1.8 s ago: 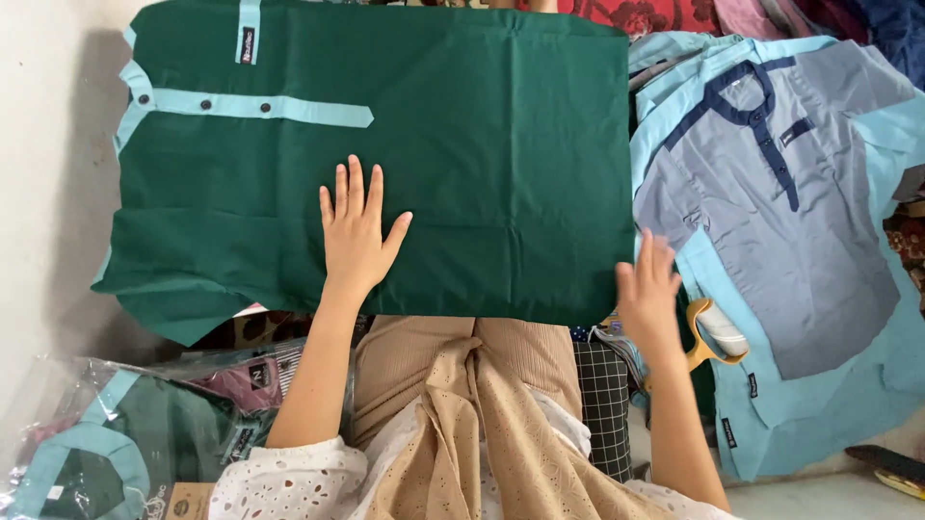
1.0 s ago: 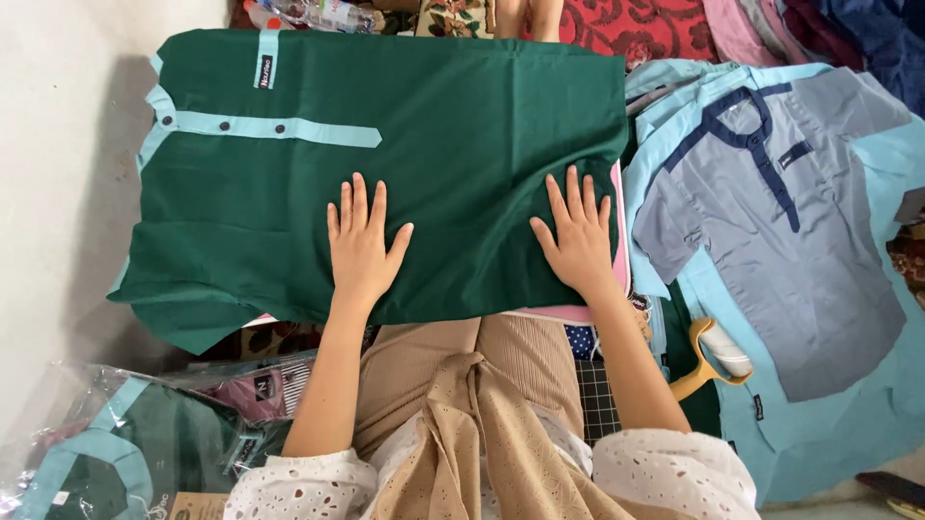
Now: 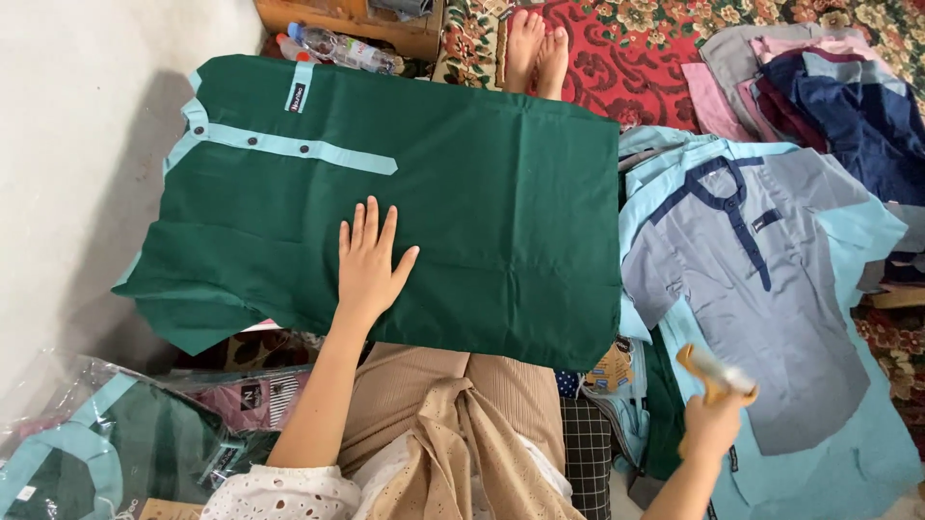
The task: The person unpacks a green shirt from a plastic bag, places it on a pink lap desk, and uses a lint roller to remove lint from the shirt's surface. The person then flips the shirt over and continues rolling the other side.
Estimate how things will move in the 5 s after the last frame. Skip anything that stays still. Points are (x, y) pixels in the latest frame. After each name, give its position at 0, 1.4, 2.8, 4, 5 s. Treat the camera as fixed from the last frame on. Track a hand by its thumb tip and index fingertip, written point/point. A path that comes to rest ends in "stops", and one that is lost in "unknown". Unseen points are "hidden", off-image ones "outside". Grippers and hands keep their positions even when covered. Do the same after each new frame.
yellow-handled lint roller: (715, 378) (576, 315) (470, 193) (418, 185) (443, 240)
right hand: (700, 398)/(723, 388) (586, 348)/(585, 304) (478, 220)/(481, 184) (430, 217)/(432, 172) (464, 272)/(454, 225)

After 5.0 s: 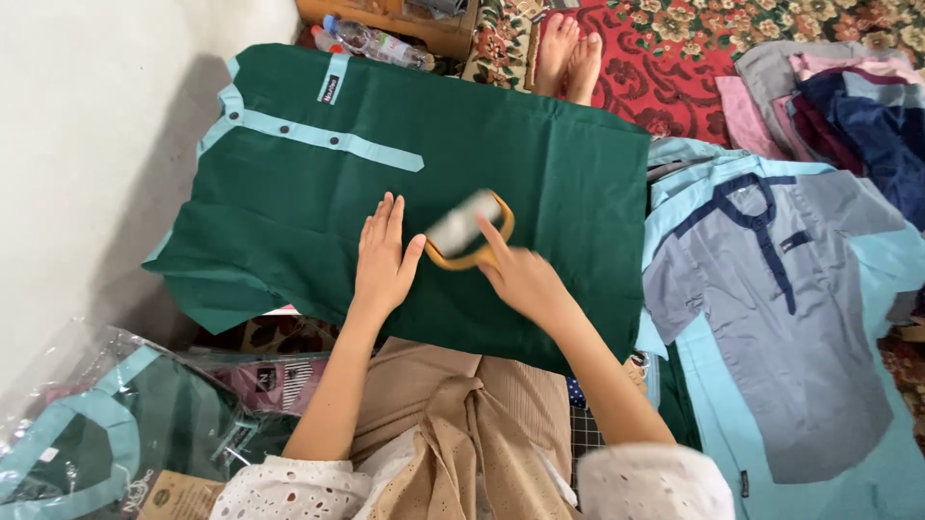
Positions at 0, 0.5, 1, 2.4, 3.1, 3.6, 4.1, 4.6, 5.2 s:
dark green shirt with light blue trim: (410, 207) (410, 207) (413, 206) (453, 212) stops
yellow-handled lint roller: (470, 234) (488, 259) (560, 285) (431, 199) (519, 258) (498, 258) (293, 209) (624, 318) (358, 215)
left hand: (425, 236)/(403, 198) (423, 235)/(406, 202) (434, 243)/(419, 211) (324, 232)/(297, 209) (318, 231)/(278, 205) (314, 233)/(276, 207) (276, 239)/(240, 211) (302, 237)/(279, 215) (309, 244)/(292, 218)
right hand: (485, 269)/(479, 221) (503, 296)/(498, 244) (595, 300)/(605, 284) (449, 192)/(481, 213) (540, 253)/(564, 285) (510, 256)/(549, 278) (303, 212)/(334, 233) (644, 311)/(675, 343) (381, 213)/(411, 219)

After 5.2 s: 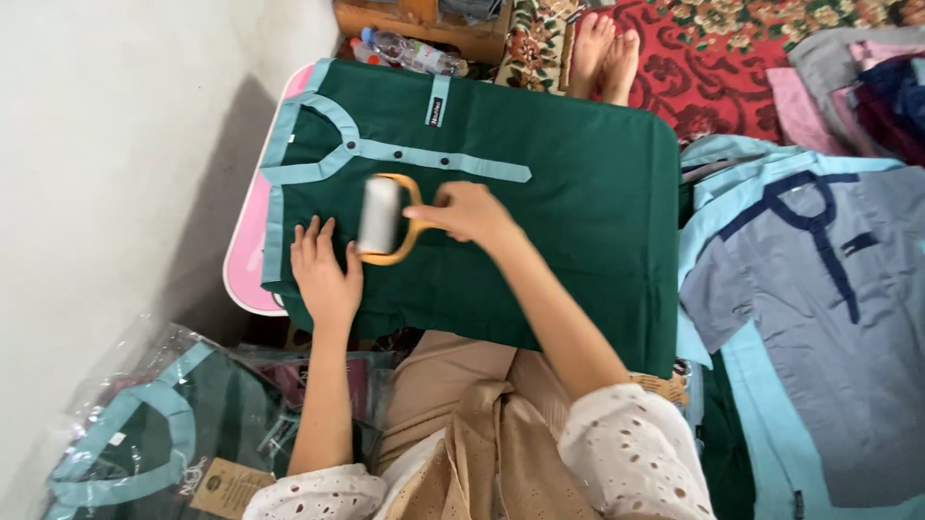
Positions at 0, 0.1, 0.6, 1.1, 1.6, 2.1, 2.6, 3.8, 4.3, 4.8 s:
yellow-handled lint roller: (392, 218) (373, 217) (550, 207) (396, 223) (539, 190) (429, 197) (509, 199) (441, 217) (483, 196) (419, 229)
right hand: (413, 215)/(442, 222) (393, 211)/(422, 213) (565, 196)/(587, 187) (412, 211)/(433, 204) (557, 170)/(579, 167) (449, 187)/(468, 181) (518, 175)/(535, 164) (436, 210)/(438, 171) (493, 179)/(493, 158) (408, 241)/(406, 200)

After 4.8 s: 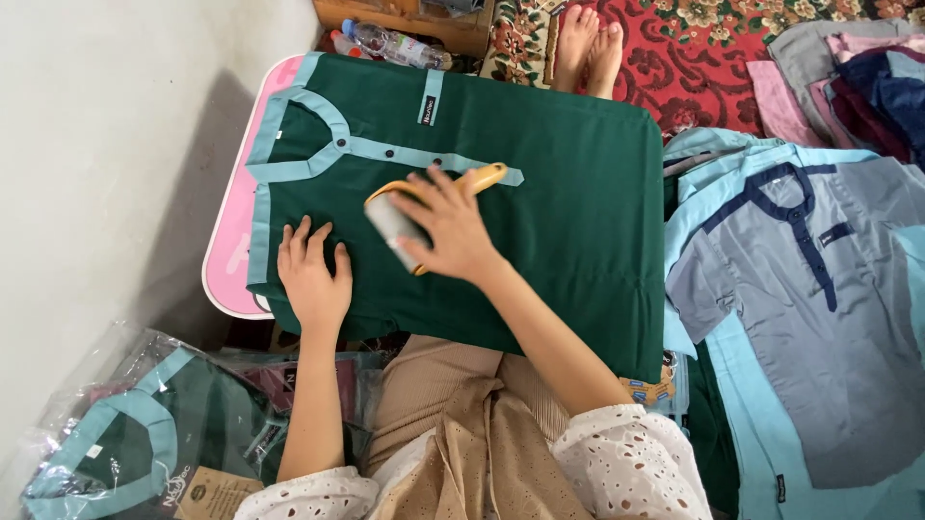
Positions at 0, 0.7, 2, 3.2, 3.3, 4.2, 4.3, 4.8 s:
yellow-handled lint roller: (408, 225) (418, 214) (459, 190) (450, 194) (449, 195) (450, 195) (450, 196) (432, 202)
right hand: (397, 238)/(394, 196) (423, 221)/(416, 195) (466, 185)/(466, 183) (453, 191)/(456, 187) (454, 192)/(456, 187) (455, 192)/(456, 187) (455, 192)/(456, 187) (431, 207)/(436, 187)

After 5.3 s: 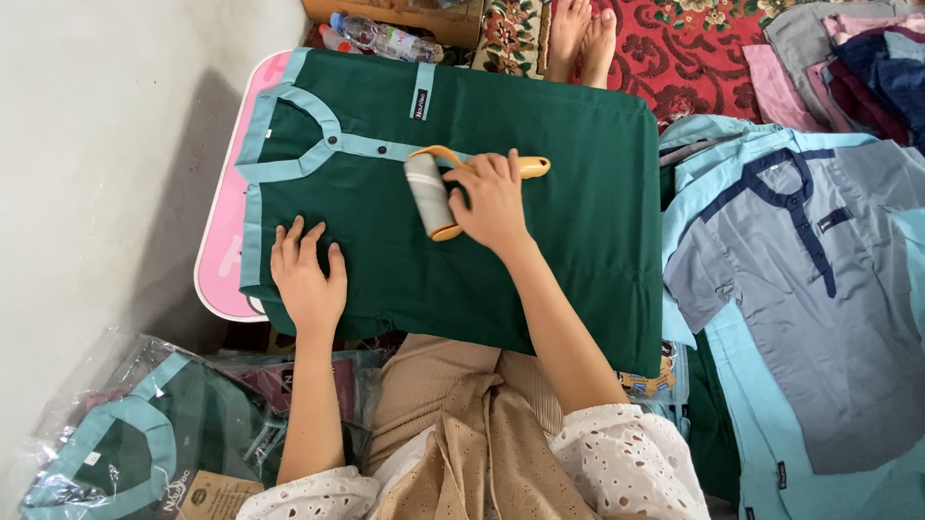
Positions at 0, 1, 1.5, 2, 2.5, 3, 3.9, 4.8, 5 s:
yellow-handled lint roller: (441, 191) (404, 202) stops
right hand: (454, 192)/(448, 180) (410, 217)/(406, 187) (413, 217)/(410, 194) stops

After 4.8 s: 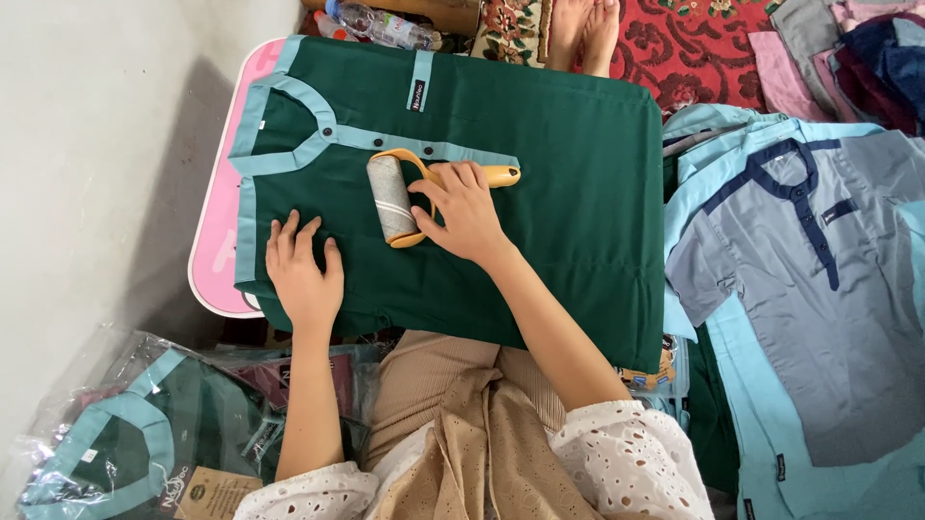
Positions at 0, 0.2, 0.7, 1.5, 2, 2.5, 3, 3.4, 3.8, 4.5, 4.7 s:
dark green shirt with light blue trim: (465, 201) (465, 201) (465, 201) (465, 201) (465, 201) (465, 201) (473, 217) stops
yellow-handled lint roller: (403, 196) (403, 196) (403, 196) (401, 180) (462, 121) (433, 141) (564, 250) (506, 211) (364, 108) (556, 65) (550, 103)
left hand: (326, 240)/(317, 220) (326, 240)/(317, 220) (326, 240)/(317, 220) (328, 240)/(319, 220) (329, 241)/(320, 221) (337, 245)/(323, 223) (370, 299)/(339, 260) (356, 304)/(333, 271) (368, 309)/(335, 270) stops
right hand: (415, 208)/(413, 190) (415, 207)/(413, 190) (415, 207)/(413, 190) (399, 210)/(414, 153) (494, 156)/(518, 136) (469, 199)/(474, 165) (585, 315)/(602, 280) (544, 257)/(539, 216) (402, 146)/(403, 110) (558, 114)/(580, 86) (558, 157)/(577, 123)

